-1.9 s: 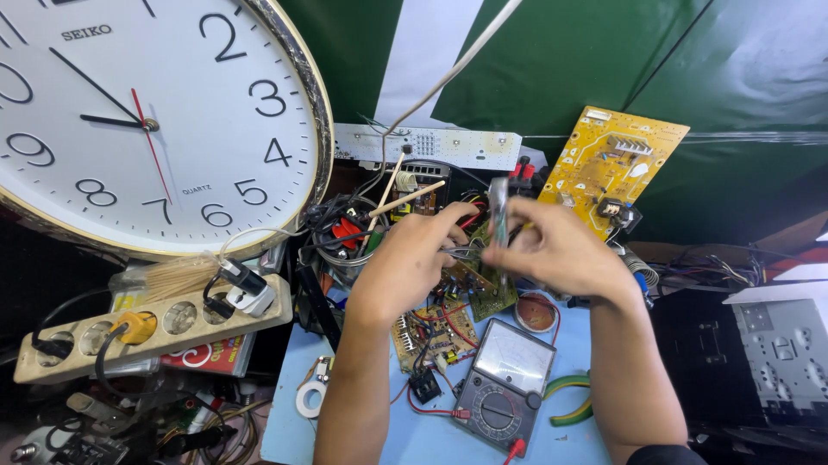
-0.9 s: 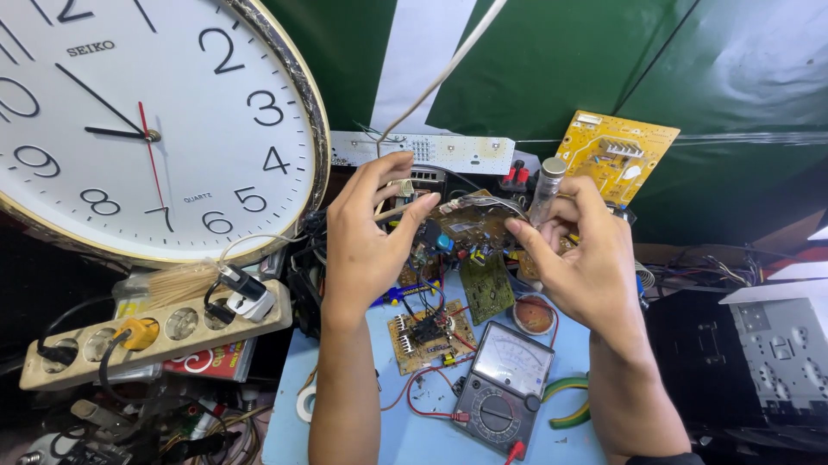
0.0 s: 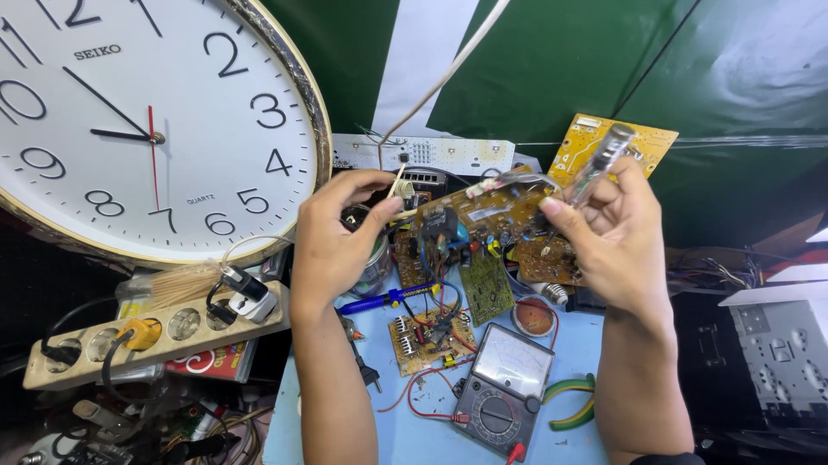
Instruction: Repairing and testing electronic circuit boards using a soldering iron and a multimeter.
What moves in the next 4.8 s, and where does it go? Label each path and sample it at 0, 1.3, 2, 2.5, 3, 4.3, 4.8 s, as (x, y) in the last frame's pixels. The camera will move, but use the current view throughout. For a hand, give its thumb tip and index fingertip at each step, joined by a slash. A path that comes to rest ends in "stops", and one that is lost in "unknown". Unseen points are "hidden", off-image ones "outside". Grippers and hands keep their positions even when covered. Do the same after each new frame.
clear tester screwdriver with metal cap: (595, 168) (535, 158) (552, 168) (556, 166) (551, 166) (532, 178) (532, 177)
brown circuit board with black relay and white label: (484, 213) (453, 153) stops
left hand: (398, 199)/(392, 179) (421, 170)/(394, 152) (431, 163)/(400, 134) stops
right hand: (549, 200)/(575, 172) (497, 163)/(535, 146) (513, 165)/(531, 161) (514, 164)/(531, 160) (509, 165)/(526, 161) (493, 176)/(511, 180) (493, 173)/(511, 179)

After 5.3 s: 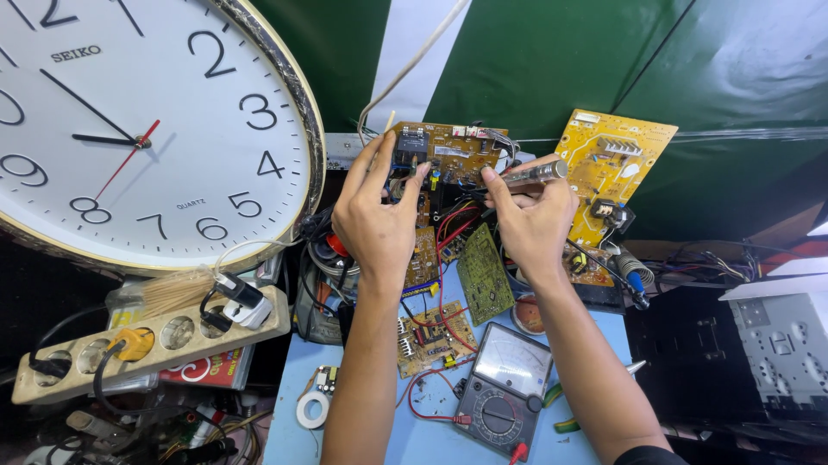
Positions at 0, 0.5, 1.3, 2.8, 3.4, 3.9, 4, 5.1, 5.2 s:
clear tester screwdriver with metal cap: (530, 176) (531, 181) (538, 182) (547, 184) (552, 218) (535, 192) (526, 198) (459, 220) (461, 218)
brown circuit board with black relay and white label: (452, 154) (451, 154) (451, 157) (473, 220) (481, 229) (476, 253) (470, 256) (449, 310) (453, 314)
left hand: (425, 163)/(391, 134) (425, 165)/(392, 135) (424, 171)/(389, 144) (427, 218)/(408, 186) (428, 241)/(422, 198) (400, 254)/(414, 257) (397, 251)/(409, 257) (407, 271)/(417, 275) (408, 270)/(418, 275)
right hand: (490, 172)/(508, 178) (485, 173)/(504, 174) (491, 174)/(509, 178) (513, 188)/(524, 199) (514, 217)/(542, 235) (502, 205)/(542, 229) (497, 210)/(534, 231) (442, 262)/(454, 246) (445, 265)/(457, 246)

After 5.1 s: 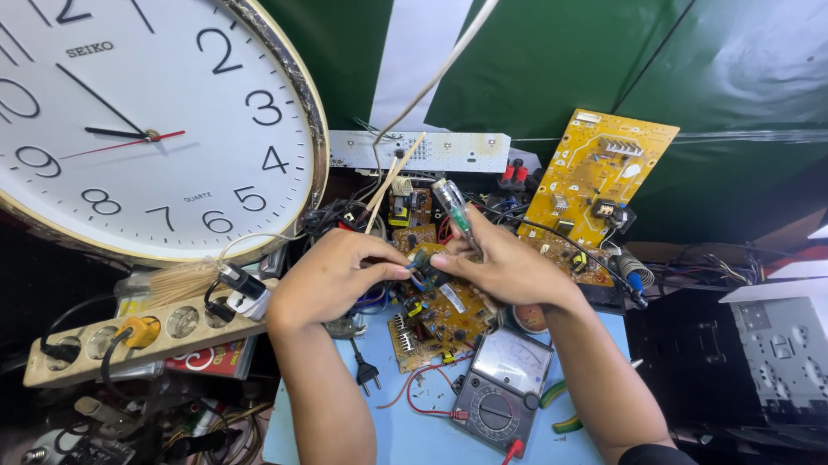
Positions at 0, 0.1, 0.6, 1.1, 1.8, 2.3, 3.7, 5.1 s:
clear tester screwdriver with metal cap: (458, 217) (460, 215) (469, 211) (481, 188) (471, 196) (487, 191) (457, 214) (512, 184)
brown circuit board with black relay and white label: (446, 305) (450, 310) (458, 302) (450, 304) (453, 306) (448, 308) (457, 304) (462, 298)
left hand: (405, 266)/(416, 270) (407, 266)/(417, 270) (433, 283)/(432, 270) (425, 261)/(423, 259) (427, 265)/(425, 270) (421, 257)/(425, 263) (427, 266)/(432, 262) (443, 278)/(440, 275)
right hand: (440, 258)/(453, 243) (443, 261)/(455, 243) (457, 241)/(466, 233) (475, 189)/(464, 220) (441, 215)/(446, 221) (459, 200)/(456, 208) (432, 238)/(433, 236) (486, 199)/(486, 204)

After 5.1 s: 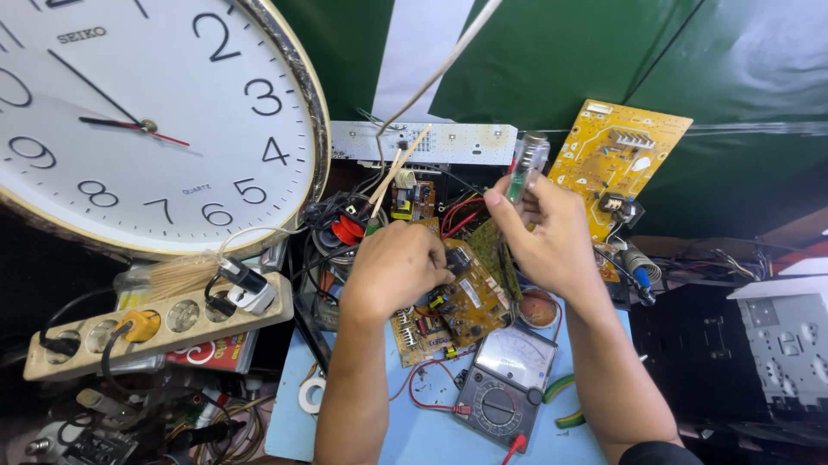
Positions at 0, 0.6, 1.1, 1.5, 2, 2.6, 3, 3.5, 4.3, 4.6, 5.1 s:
clear tester screwdriver with metal cap: (520, 178) (482, 208) (474, 201) (480, 203) (487, 192) (487, 187) (493, 186) (495, 190) (486, 195) (473, 216) (468, 227)
brown circuit board with black relay and white label: (467, 294) (480, 278) (471, 270) (475, 272) (471, 272) (472, 272) (474, 275) (475, 278) stops
left hand: (448, 274)/(444, 271) (462, 227)/(463, 217) (454, 235)/(446, 233) (453, 245)/(439, 225) (452, 252)/(447, 239) (458, 254)/(448, 238) (464, 247)/(451, 234) (461, 249)/(453, 240) (467, 251)/(439, 236) stops
right hand: (493, 194)/(492, 198) (474, 237)/(484, 214) (460, 234)/(471, 223) (465, 235)/(469, 228) (462, 213)/(468, 198) (462, 212)/(477, 202) (463, 209)/(479, 203) (468, 214)/(478, 208) (461, 218)/(468, 208) (448, 233)/(451, 206) (449, 240)/(444, 211)

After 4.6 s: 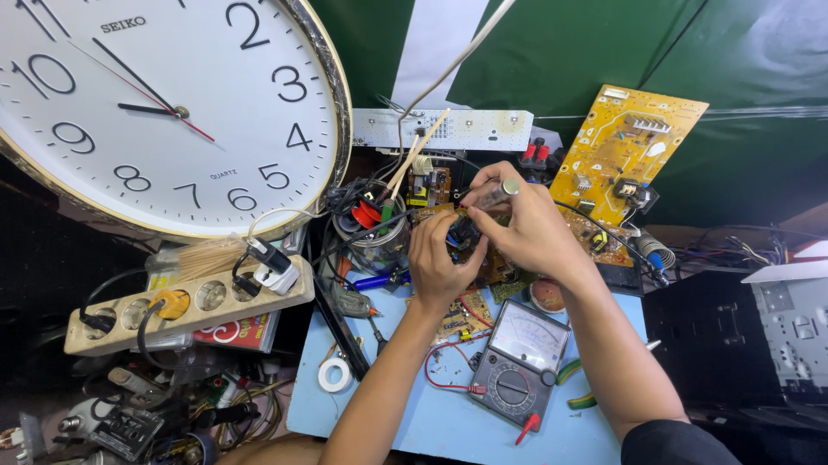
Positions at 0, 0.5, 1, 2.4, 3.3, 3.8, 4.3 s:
clear tester screwdriver with metal cap: (493, 196) (487, 206) (500, 176) (399, 195) (403, 186) (399, 192) (406, 201)
left hand: (485, 233)/(456, 216) (479, 233)/(455, 218) (488, 234)/(464, 221) (486, 238)/(460, 239) stops
right hand: (468, 212)/(471, 187) (469, 219)/(465, 191) (477, 196)/(487, 169) (402, 205)/(399, 187) (401, 201)/(403, 177) (405, 206)/(402, 184) (409, 218)/(410, 201)

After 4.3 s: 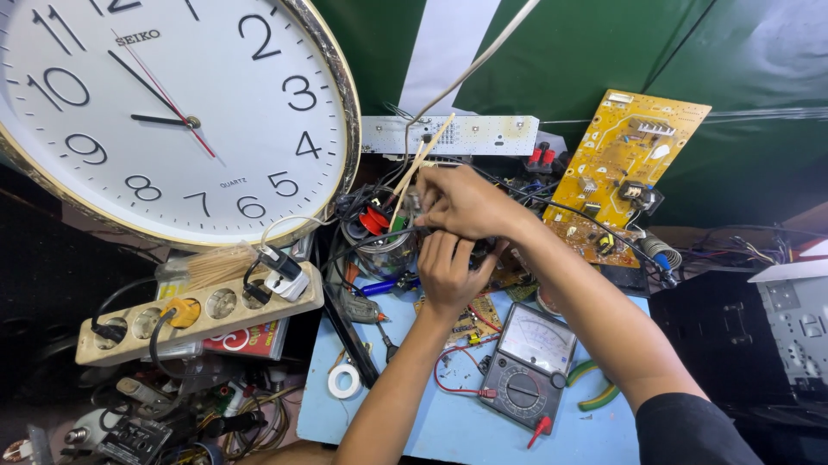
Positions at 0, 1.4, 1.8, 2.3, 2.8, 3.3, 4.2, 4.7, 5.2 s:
left hand: (496, 240)/(473, 245) (501, 255)/(474, 236) (501, 244)/(471, 223) (490, 238)/(471, 218) (479, 247)/(468, 225) (479, 242)/(467, 222) (481, 243)/(470, 224) (484, 246)/(474, 230) (452, 236)/(460, 231)
right hand: (419, 223)/(419, 205) (496, 235)/(486, 224) (505, 227)/(495, 221) (530, 278)/(512, 230) (520, 215)/(527, 187) (516, 194)/(533, 173) (504, 263)/(479, 247) (517, 233)/(504, 200) (532, 201)/(519, 183)

